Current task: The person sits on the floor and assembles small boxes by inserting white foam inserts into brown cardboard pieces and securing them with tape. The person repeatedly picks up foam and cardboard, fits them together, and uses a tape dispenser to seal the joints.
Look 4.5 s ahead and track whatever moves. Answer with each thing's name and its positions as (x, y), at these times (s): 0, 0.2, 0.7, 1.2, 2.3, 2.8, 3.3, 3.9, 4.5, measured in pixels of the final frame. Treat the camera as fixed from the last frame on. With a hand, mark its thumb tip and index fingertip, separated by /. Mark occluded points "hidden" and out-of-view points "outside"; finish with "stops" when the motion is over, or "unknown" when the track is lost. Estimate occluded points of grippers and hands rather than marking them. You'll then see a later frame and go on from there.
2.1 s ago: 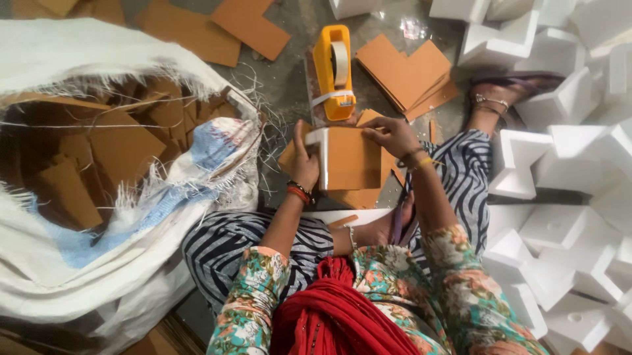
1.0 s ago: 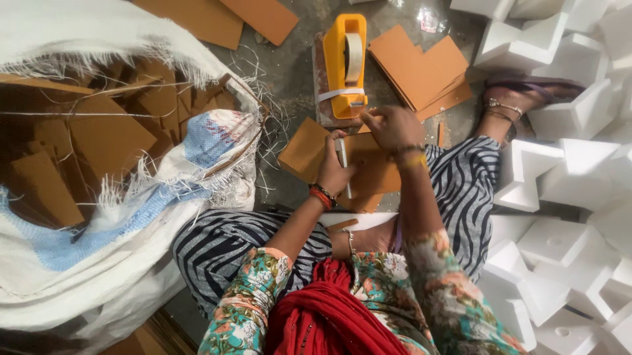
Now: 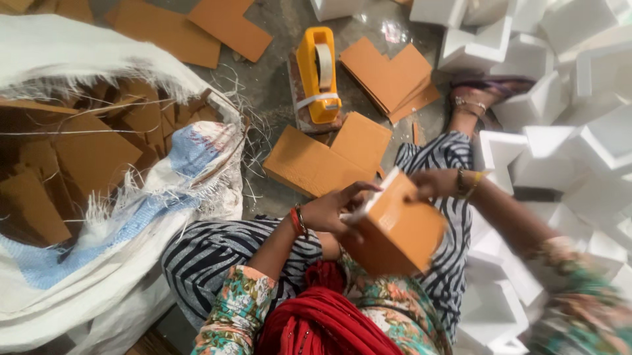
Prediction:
foam corner covered with brown cardboard: (395, 225) (446, 132) hidden hidden hidden hidden hidden hidden hidden
white foam corner: (336, 8) (336, 8) outside (356, 11) (358, 200) (393, 168) (396, 165) (360, 188) (356, 178)
scrap of clear tape: hidden hidden hidden hidden (341, 158) (319, 146) hidden hidden hidden
left hand: (363, 229)/(376, 188) (346, 178)/(339, 156) (325, 160)/(322, 154) (321, 158)/(318, 149) (332, 171)/(341, 148) (308, 168)/(306, 147) (151, 38)/(116, 31) (299, 163)/(286, 152) (358, 180)/(347, 146)
right hand: (404, 199)/(404, 195) (421, 174)/(421, 171) outside/(349, 1) (378, 28)/(371, 6) (386, 198)/(387, 181) (419, 184)/(430, 174) (415, 180)/(426, 174) (379, 188)/(387, 173) (372, 183)/(380, 167)

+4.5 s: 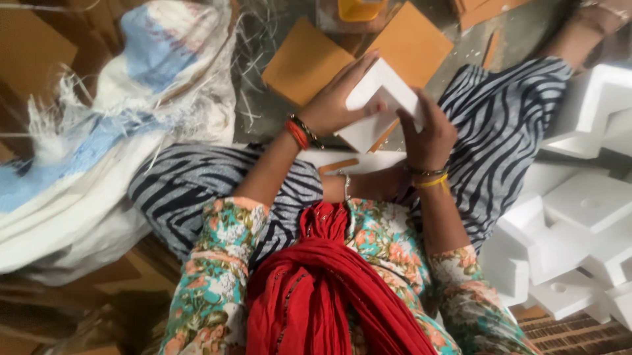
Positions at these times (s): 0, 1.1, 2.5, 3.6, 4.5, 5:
white foam corner: (378, 104) (380, 76) (376, 87) (379, 96) (376, 103) (346, 68)
L-shaped brown cardboard liner: (486, 6) (377, 116) (361, 114) (375, 124) (370, 129) (343, 108)
L-shaped brown cardboard cover: (351, 67) (351, 67) (351, 67) (351, 67) (390, 47) (338, 86)
left hand: (379, 108)/(375, 53) (348, 103)/(354, 77) (360, 77)/(362, 43) (349, 109)/(362, 55) (345, 115)/(347, 63) (348, 78)/(337, 37)
right hand: (398, 112)/(415, 91) (386, 156)/(379, 146) (367, 139)/(352, 111) (551, 22)/outside (469, 31)/(447, 24) (354, 49)/(361, 56)

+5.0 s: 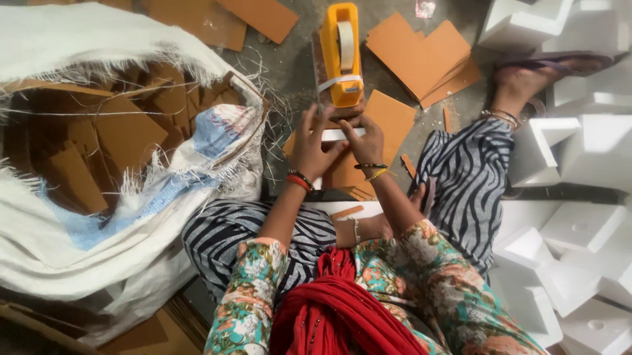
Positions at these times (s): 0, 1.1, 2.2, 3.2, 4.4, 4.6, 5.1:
L-shaped brown cardboard liner: (342, 165) (344, 159) (337, 171) (346, 166) (351, 155) (345, 159) (345, 159)
L-shaped brown cardboard cover: (336, 148) (346, 127) hidden hidden hidden hidden hidden
left hand: (343, 141)/(331, 113) (329, 141)/(345, 121) (345, 142)/(341, 121) (344, 144)/(353, 122) (332, 124)/(327, 103) (350, 134)/(349, 115) (347, 138)/(349, 116)
right hand: (345, 122)/(351, 127) (357, 104)/(349, 105) (363, 151)/(363, 133) (361, 146)/(366, 127) (379, 141)/(383, 123) (364, 107)/(361, 101) (369, 141)/(371, 153)

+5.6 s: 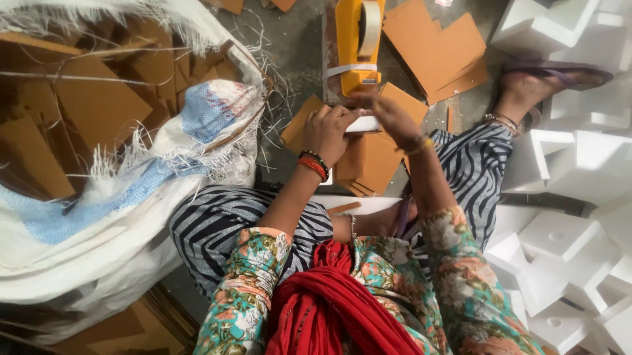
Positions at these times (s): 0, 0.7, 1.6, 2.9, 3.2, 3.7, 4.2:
white foam corner: (359, 124) (448, 186) (358, 140) (438, 232) hidden hidden hidden
L-shaped brown cardboard liner: (350, 156) (428, 208) hidden hidden hidden hidden hidden
L-shaped brown cardboard cover: hidden (417, 159) (387, 142) (454, 256) hidden hidden hidden
white foam corner: (541, 28) (541, 28) (541, 28) (541, 28) (541, 28) outside outside
left hand: (349, 135)/(361, 112) (405, 180)/(410, 151) (364, 124)/(357, 109) (393, 253)/(433, 220) (362, 160)/(357, 145) (351, 166)/(352, 127) (348, 167)/(348, 127)
right hand: (362, 106)/(354, 96) (435, 173)/(424, 163) (382, 131)/(382, 135) (458, 192)/(456, 195) (557, 138)/(554, 136) (555, 32)/(555, 26) (564, 45)/(553, 16)

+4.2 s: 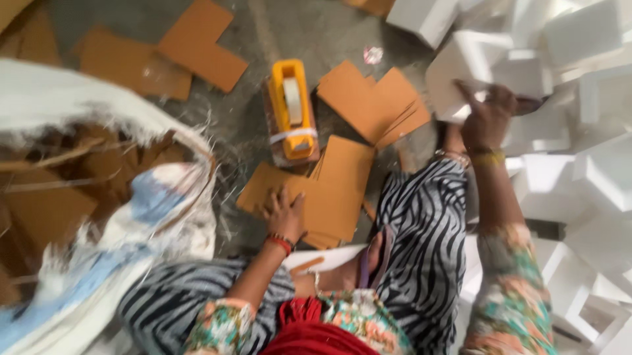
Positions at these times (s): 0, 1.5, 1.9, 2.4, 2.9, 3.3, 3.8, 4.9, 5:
white foam corner: (466, 74) (325, 209) (329, 217) (329, 201) (324, 195) (336, 206) (336, 200) (333, 219) (333, 218)
L-shaped brown cardboard liner: (368, 102) (371, 102) (380, 124) (325, 231) (325, 216) (326, 232) (325, 227) (398, 164) (374, 176)
left hand: (307, 230)/(302, 192) (314, 215)/(314, 180) (315, 219)/(316, 181) (317, 212)/(313, 188) (312, 210)/(310, 188) (316, 197)/(317, 175) (322, 211)/(320, 176) stops
right hand: (476, 107)/(459, 86) (353, 135)/(370, 92) (412, 147)/(407, 151) (337, 257)/(324, 238) (345, 255)/(324, 236) (330, 246)/(318, 226) (322, 255)/(314, 221) (414, 211)/(421, 193) (395, 215)/(396, 195)

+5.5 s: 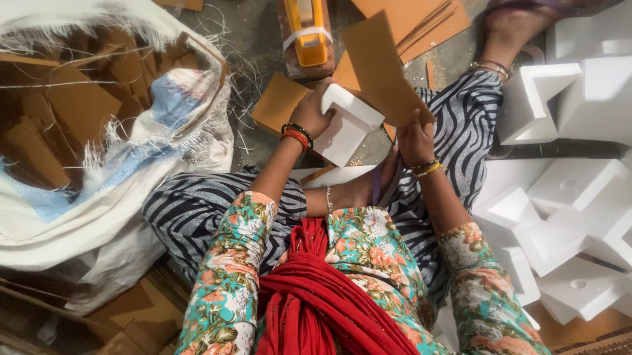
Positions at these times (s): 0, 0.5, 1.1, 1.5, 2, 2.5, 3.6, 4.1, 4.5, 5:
white foam corner: (348, 122) (347, 122) (352, 107) (354, 104) (337, 93) (342, 127) (300, 92) (297, 83) (306, 82) (315, 93)
L-shaped brown cardboard liner: (385, 74) (392, 68) (338, 133) (344, 127) (340, 136) (335, 157) (301, 129) (301, 121) (308, 123) (314, 128)
L-shaped brown cardboard cover: (306, 99) (306, 99) (306, 99) (306, 99) (306, 99) (353, 87) (293, 86) hidden hidden hidden
left hand: (334, 111)/(332, 79) (333, 109)/(332, 76) (331, 96)/(331, 80) (335, 120)/(333, 77) (330, 113)/(331, 71) (315, 142)/(314, 96) (298, 98)/(287, 75) (296, 93)/(295, 69) (294, 99)/(299, 73) (304, 107)/(307, 83)
right hand: (410, 111)/(404, 104) (412, 103)/(406, 96) (344, 149)/(332, 131) (341, 138)/(337, 133) (334, 95)/(338, 65) (419, 84)/(396, 82) (312, 101)/(318, 80) (321, 83)/(332, 102) (317, 103)/(323, 76) (328, 82)/(326, 81)

